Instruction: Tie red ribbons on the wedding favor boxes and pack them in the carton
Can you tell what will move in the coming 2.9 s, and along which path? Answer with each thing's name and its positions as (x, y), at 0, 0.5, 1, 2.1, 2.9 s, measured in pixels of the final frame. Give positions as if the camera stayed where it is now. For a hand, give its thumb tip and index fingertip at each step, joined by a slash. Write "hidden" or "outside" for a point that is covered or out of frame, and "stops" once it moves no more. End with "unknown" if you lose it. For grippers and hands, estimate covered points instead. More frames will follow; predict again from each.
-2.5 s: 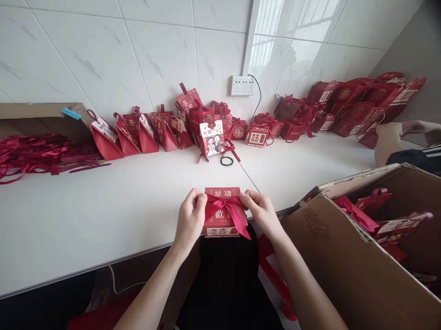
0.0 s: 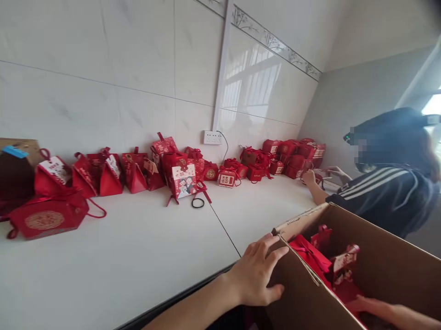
red hexagonal favor box with round gold emblem and bow: (48, 214) (34, 223) (78, 216) (196, 246) (188, 232)
left hand: (278, 281)/(288, 248) (94, 219)/(42, 205) (101, 220)/(62, 210) (195, 214)/(183, 223) (191, 214)/(185, 221)

